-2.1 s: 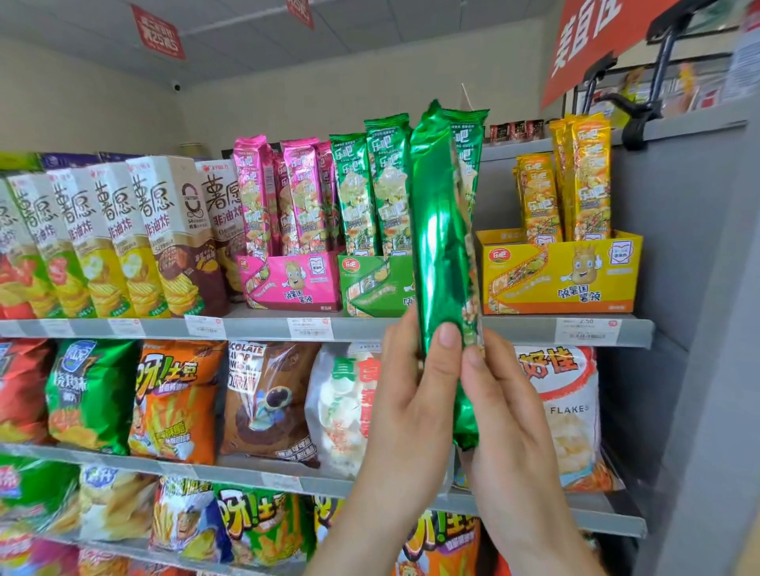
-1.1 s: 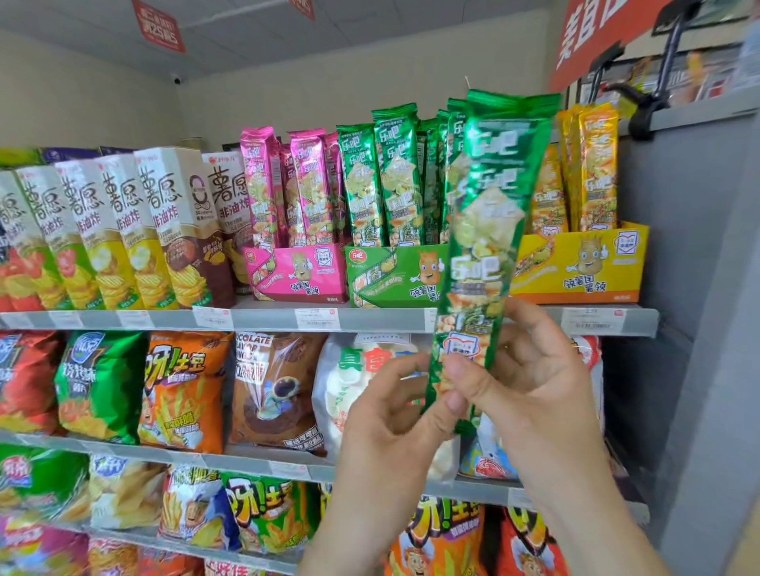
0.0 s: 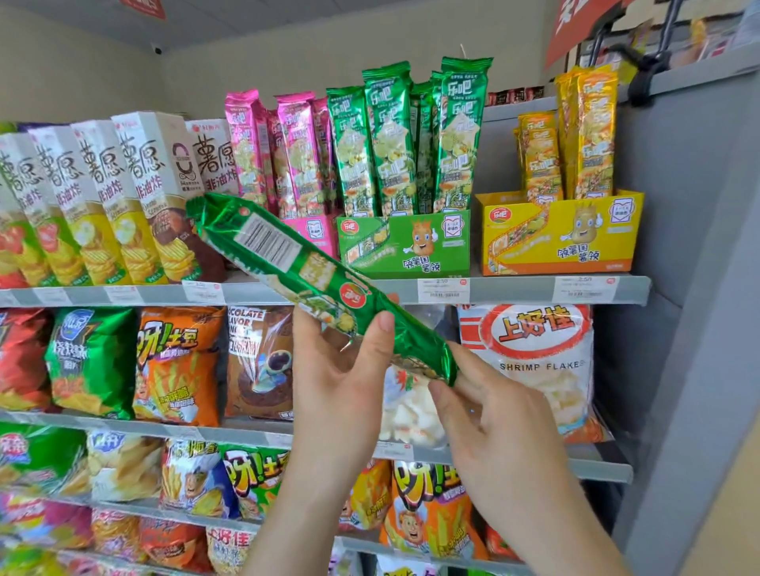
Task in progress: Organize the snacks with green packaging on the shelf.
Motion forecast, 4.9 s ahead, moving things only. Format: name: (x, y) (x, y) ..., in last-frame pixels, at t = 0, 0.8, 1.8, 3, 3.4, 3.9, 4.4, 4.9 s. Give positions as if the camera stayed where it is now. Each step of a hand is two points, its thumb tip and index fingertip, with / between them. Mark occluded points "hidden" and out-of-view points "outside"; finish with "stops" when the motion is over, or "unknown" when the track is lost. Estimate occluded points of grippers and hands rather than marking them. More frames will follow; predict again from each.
long green chip packet: (323, 289) (356, 306) (430, 258) (410, 71) (419, 140) hidden hidden hidden
long green chip packet: hidden hidden hidden hidden hidden hidden (415, 152) (414, 72)
long green chip packet: (393, 147) (393, 147) (393, 147) (380, 160) (395, 155) (410, 148) (386, 160) (378, 161)
left hand: (387, 319)/(361, 291) (336, 269)/(384, 282) (433, 195)/(430, 166) (386, 125)/(371, 88) (404, 117)/(391, 65) (419, 117)/(397, 90) (390, 118)/(373, 72) (380, 126)/(383, 71)
right hand: (423, 378)/(414, 333) (425, 396)/(400, 409) (406, 252)/(463, 123) (388, 19)/outside (398, 87)/(407, 69) (423, 21)/(415, 48) (396, 102)/(410, 95) outside

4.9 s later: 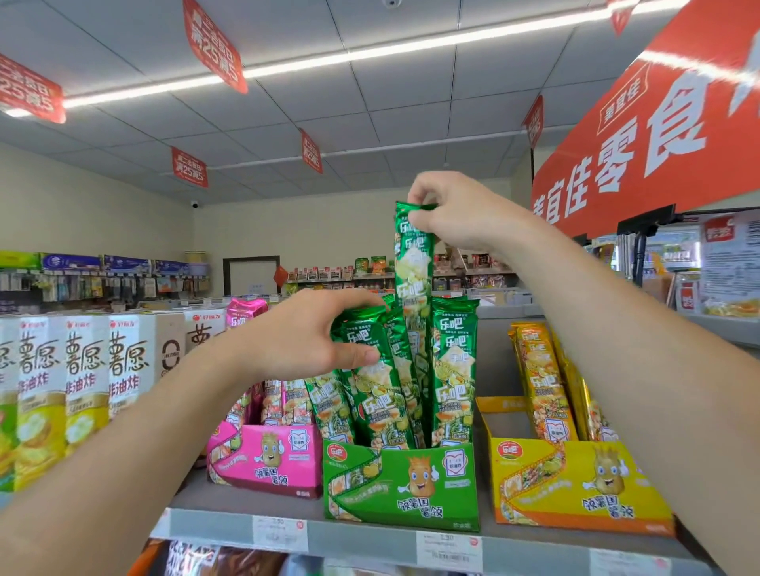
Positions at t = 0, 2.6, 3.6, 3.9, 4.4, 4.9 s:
long green chip packet: (414, 297) outside (384, 571) outside outside outside
long green chip packet: (375, 386) (386, 405) stops
left hand: (380, 350)/(385, 295) (365, 483)/(387, 431) outside (369, 564)/(371, 545) (328, 539)/(350, 507) outside/(332, 517)
right hand: (409, 213)/(409, 212) outside outside outside outside outside

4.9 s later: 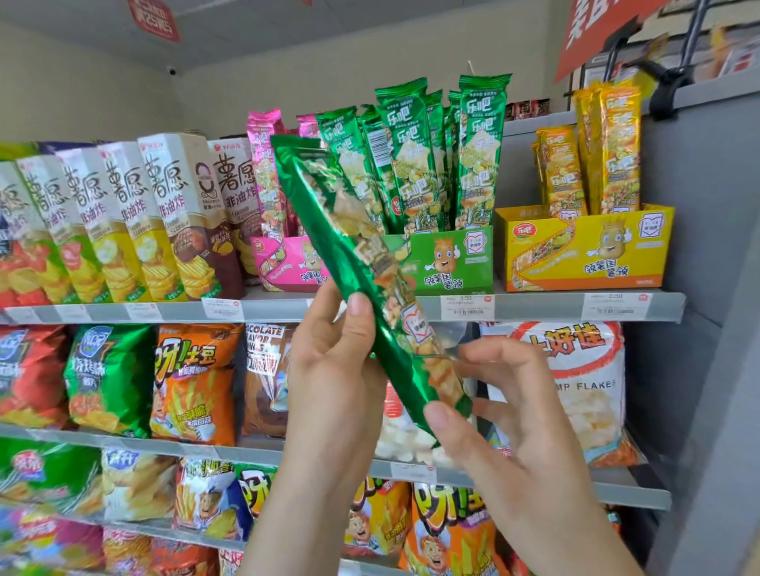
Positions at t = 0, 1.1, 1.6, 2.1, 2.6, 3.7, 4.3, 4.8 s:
long green chip packet: (374, 285) (445, 336) (456, 324) (517, 269) (511, 253) outside (440, 154) hidden
long green chip packet: (414, 163) (414, 163) (414, 163) (414, 163) (414, 163) (409, 189) (405, 182) (422, 178)
left hand: (374, 293)/(374, 264) (440, 320)/(434, 273) (447, 330)/(432, 260) (475, 362)/(469, 292) (490, 348)/(507, 277) (412, 156)/(432, 89) (418, 149)/(429, 94) (431, 149)/(440, 92)
right hand: (429, 416)/(456, 359) (443, 221)/(451, 196) (471, 232)/(459, 200) (577, 164)/(577, 136) (530, 220)/(560, 165) outside (422, 104)/(427, 85) (426, 75)/(430, 87)

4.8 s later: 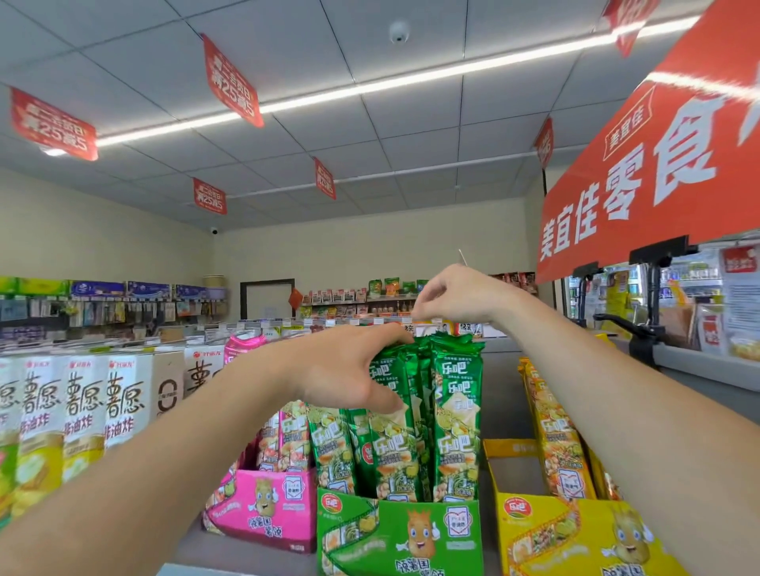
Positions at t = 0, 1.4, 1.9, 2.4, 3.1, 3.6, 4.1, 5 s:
long green chip packet: hidden (529, 374) outside outside outside outside outside outside
long green chip packet: (394, 430) (371, 445) stops
left hand: (406, 399)/(417, 335) (409, 348)/(411, 313) outside outside outside/(287, 567) outside outside outside
right hand: (406, 312)/(410, 320) (566, 205)/(552, 200) (534, 448)/(510, 429) outside unknown

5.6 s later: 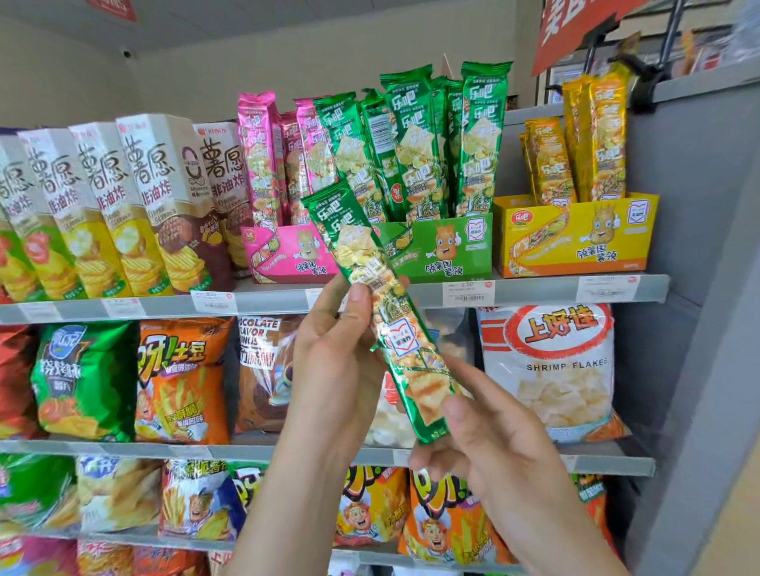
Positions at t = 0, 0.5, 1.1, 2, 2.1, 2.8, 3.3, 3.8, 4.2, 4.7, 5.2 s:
long green chip packet: (382, 311) (392, 273) (458, 272) outside outside (434, 111) hidden hidden hidden hidden hidden
long green chip packet: (386, 160) (386, 160) (386, 160) hidden hidden hidden hidden (408, 172) (396, 173) (401, 164) (407, 165)
long green chip packet: (419, 151) (419, 151) (419, 151) (393, 184) (394, 184) (397, 181) (400, 176) (443, 165) (456, 170) (464, 167) (464, 162)
left hand: (367, 290)/(378, 272) (395, 245)/(332, 186) (487, 264)/(456, 161) (422, 91)/(412, 105) (426, 88)/(405, 116) (444, 81)/(424, 106) (422, 146)/(443, 81) (466, 129)/(417, 111) (399, 97)/(416, 85) (417, 110)/(399, 98) (411, 110)/(406, 95)
right hand: (447, 402)/(429, 349) (445, 394)/(445, 351) (468, 171)/(472, 84) outside outside (415, 79)/(423, 65) (405, 63)/(441, 105) (407, 55)/(403, 98) (430, 101)/(401, 82) (428, 91)/(419, 71) (433, 99)/(434, 67)

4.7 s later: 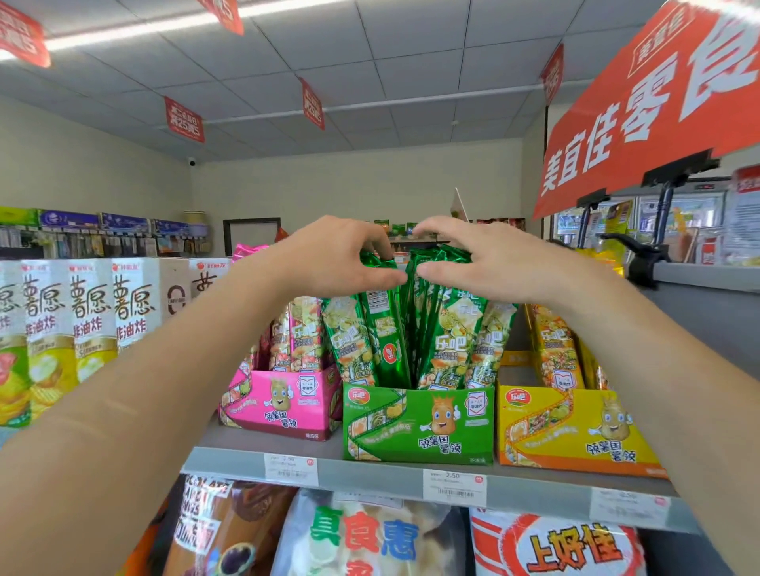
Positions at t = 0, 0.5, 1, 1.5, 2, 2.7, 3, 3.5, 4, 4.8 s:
long green chip packet: (385, 327) (389, 327) (361, 230) (367, 405) (343, 513) outside outside outside outside (331, 575)
left hand: (405, 275)/(391, 257) (399, 275)/(398, 255) (348, 108)/(331, 78) (371, 249)/(326, 269) (307, 350)/(318, 341) (317, 562)/(329, 528) (199, 538)/(279, 485) (235, 454)/(281, 468) outside/(432, 548) (310, 567)/(354, 520)
right hand: (415, 262)/(411, 237) (418, 273)/(425, 235) (412, 262)/(422, 209) (386, 488)/(381, 372) outside/(364, 496) outside outside outside outside outside

